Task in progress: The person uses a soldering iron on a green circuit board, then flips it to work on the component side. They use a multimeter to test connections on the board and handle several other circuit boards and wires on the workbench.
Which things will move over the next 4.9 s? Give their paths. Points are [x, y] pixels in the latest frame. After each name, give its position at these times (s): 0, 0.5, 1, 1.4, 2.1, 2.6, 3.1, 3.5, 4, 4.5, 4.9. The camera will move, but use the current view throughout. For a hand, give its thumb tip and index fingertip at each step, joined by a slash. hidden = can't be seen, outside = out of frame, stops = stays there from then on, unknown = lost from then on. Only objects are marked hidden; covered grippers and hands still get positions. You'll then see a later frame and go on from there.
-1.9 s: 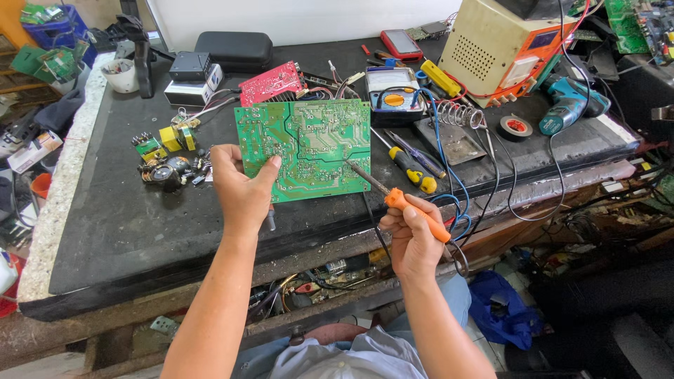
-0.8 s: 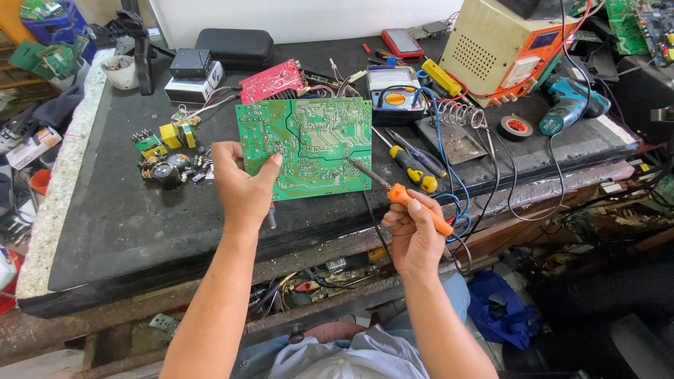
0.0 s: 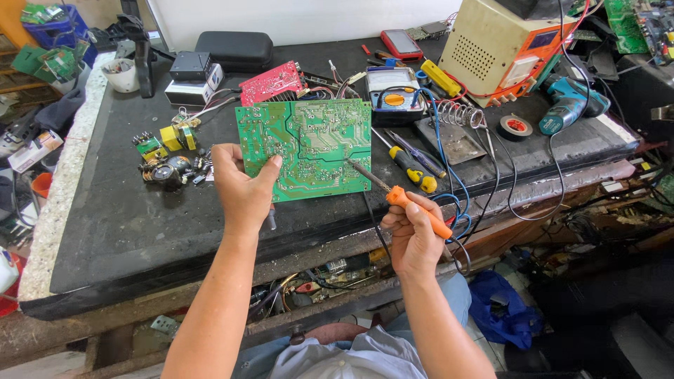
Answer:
orange-handled soldering iron: [403, 200] [402, 200] [402, 197] [405, 205] [404, 204] [388, 198] [381, 196] [380, 195] [379, 196] stops
right hand: [412, 210]/[411, 200] [412, 212]/[412, 200] [411, 210]/[410, 199] [412, 217]/[415, 204] [406, 220]/[411, 203] [393, 210]/[396, 198] [387, 208]/[389, 195] stops

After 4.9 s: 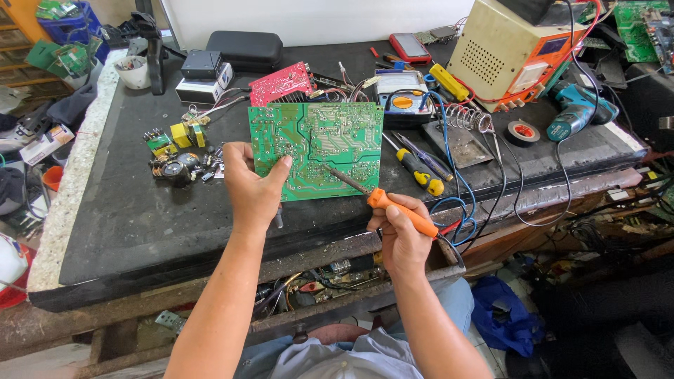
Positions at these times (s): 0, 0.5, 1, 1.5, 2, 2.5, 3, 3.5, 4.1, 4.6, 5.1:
green and beige circuit board: [316, 151] [315, 150] [316, 151] [315, 151] [316, 151] [317, 152] [314, 156] [328, 158] [350, 193] [353, 229] [351, 231]
orange-handled soldering iron: [384, 202] [383, 203] [383, 204] [389, 204] [383, 209] [404, 208] [550, 138] [536, 134] [536, 138] [494, 141] [494, 140]
left hand: [286, 165]/[258, 162] [285, 164]/[256, 162] [285, 164]/[257, 162] [286, 164]/[257, 163] [286, 165]/[257, 162] [286, 165]/[257, 164] [284, 168]/[253, 164] [297, 168]/[263, 167] [331, 215]/[332, 233] [352, 271]/[342, 286] [333, 279]/[345, 274]
right hand: [391, 213]/[393, 201] [390, 214]/[392, 202] [389, 215]/[391, 203] [395, 217]/[398, 205] [389, 221]/[392, 210] [416, 220]/[412, 210] [560, 128]/[561, 137] [543, 128]/[545, 131] [544, 133]/[547, 135] [503, 151]/[490, 140] [445, 161]/[448, 152]

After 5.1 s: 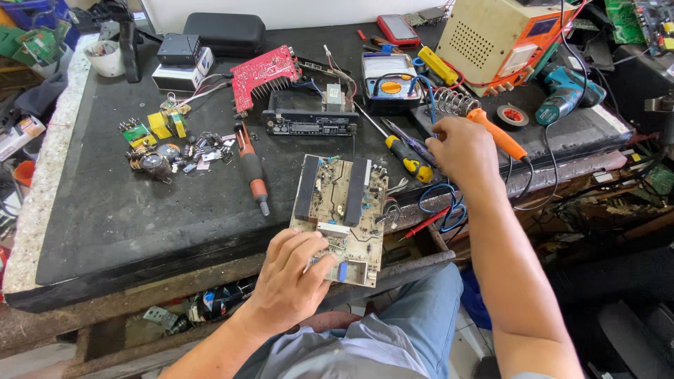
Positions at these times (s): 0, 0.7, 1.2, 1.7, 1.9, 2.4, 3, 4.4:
green and beige circuit board: [339, 219] [333, 221] [330, 221] [336, 163] [322, 179] [288, 187] [301, 184] [305, 182]
small purple-handled screwdriver: [419, 148] [411, 119] [360, 190] [385, 139] [356, 161] [301, 175] [372, 221] [350, 217]
red and black desoldering pump: [252, 168] [252, 168] [252, 168] [247, 164] [231, 158] [215, 165] stops
left hand: [322, 268]/[333, 262] [326, 283]/[271, 244] [318, 280]/[276, 244] [304, 223]/[298, 206] [268, 205]/[258, 196] [281, 207]/[277, 190] [323, 185]/[321, 190] [324, 185]/[321, 198]
right hand: [433, 145]/[436, 136] [411, 128]/[422, 133] [366, 217]/[338, 198] [360, 169]/[377, 168] [335, 188]/[359, 181] [286, 193]/[306, 182] [370, 239]/[366, 216] [349, 227]/[343, 213]

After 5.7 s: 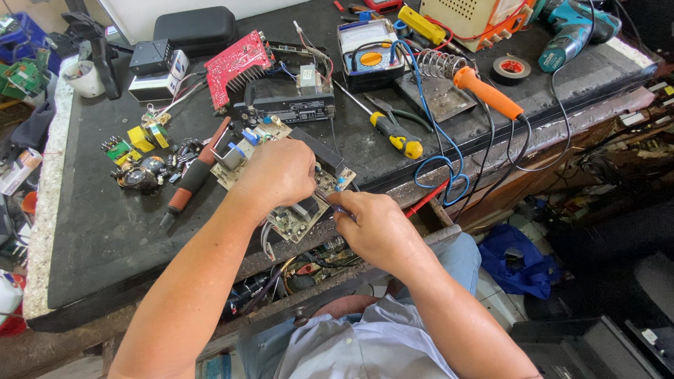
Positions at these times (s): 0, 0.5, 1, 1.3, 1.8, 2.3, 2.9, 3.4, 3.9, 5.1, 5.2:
small purple-handled screwdriver: [337, 206] [337, 205] [354, 207] [347, 213] [345, 202] [327, 181] [320, 184] stops
left hand: [305, 179]/[305, 193] [302, 175]/[305, 188] [231, 199]/[235, 198] [239, 179]/[239, 183] [267, 150]/[265, 153] [285, 164]/[281, 180] [284, 156]/[276, 165] [281, 161]/[280, 165] [290, 158]/[287, 162] stops
right hand: [340, 215]/[325, 201] [346, 219]/[334, 204] [365, 227]/[356, 209] [357, 231]/[349, 210] [348, 211]/[352, 199] [331, 194]/[331, 186] [328, 201]/[320, 189] [328, 200]/[321, 186] [325, 208]/[325, 195] [322, 197]/[330, 199] [321, 199]/[323, 191]

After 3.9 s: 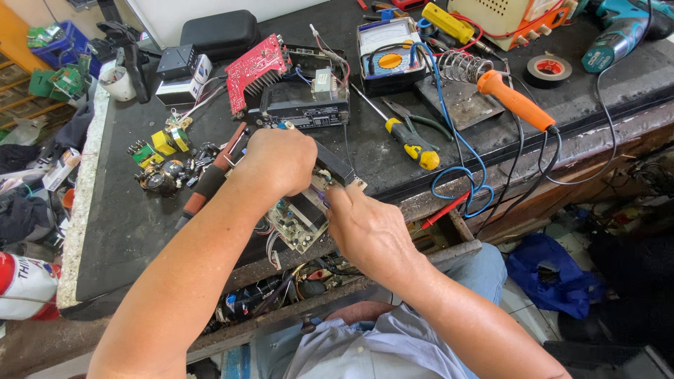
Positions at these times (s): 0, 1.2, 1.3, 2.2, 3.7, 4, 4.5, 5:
green and beige circuit board: [296, 187] [295, 187] [294, 187] [295, 192] [292, 194] [318, 212] [314, 141] [317, 144]
small purple-handled screwdriver: [325, 200] [327, 195] [327, 196] [358, 189] [330, 163] [360, 183] [368, 186] [389, 200]
left hand: [300, 166]/[298, 169] [299, 168]/[297, 171] [298, 168]/[297, 169] [273, 161]/[269, 165] [307, 252]/[243, 207] [301, 257]/[252, 207] [318, 201]/[257, 148] [319, 207]/[256, 153]
right hand: [332, 219]/[333, 206] [329, 208]/[338, 210] [328, 210]/[332, 202] [362, 205]/[353, 189] [323, 182]/[334, 164] [352, 199]/[363, 183] [357, 163]/[377, 146] [362, 179]/[385, 154]

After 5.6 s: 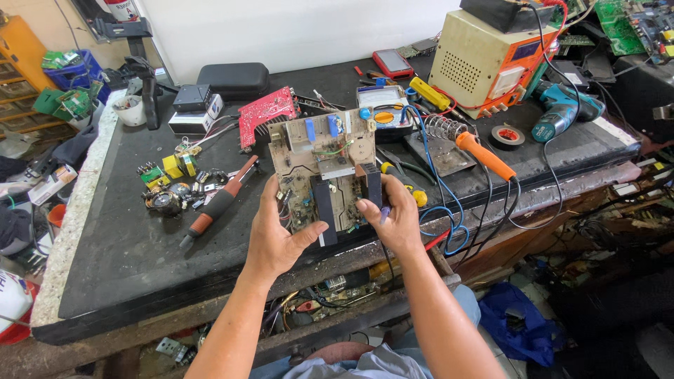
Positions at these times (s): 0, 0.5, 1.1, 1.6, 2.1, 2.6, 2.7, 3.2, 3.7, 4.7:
green and beige circuit board: [325, 176] [332, 184] [339, 194] [317, 174] [319, 174] [320, 176] [323, 176] [341, 180] [339, 179] [292, 212]
small purple-handled screwdriver: [384, 214] [389, 227] [392, 238] [380, 199] [380, 203] [385, 202] [391, 201] [398, 200] [395, 196] [323, 168]
left hand: [323, 229]/[276, 178] [321, 241]/[275, 190] [321, 250]/[281, 202] [291, 217]/[268, 174] [274, 210]/[272, 182] [293, 209]/[282, 197] [299, 209]/[285, 197] [331, 214]/[323, 196] [333, 215]/[323, 188] [316, 252]/[290, 216]
right hand: [360, 207]/[370, 189] [363, 217]/[375, 196] [363, 232]/[383, 201] [358, 193]/[368, 195] [358, 195]/[369, 196] [361, 194]/[369, 202] [365, 194]/[372, 203] [372, 189]/[369, 202] [370, 187]/[366, 196] [305, 179]/[302, 166]

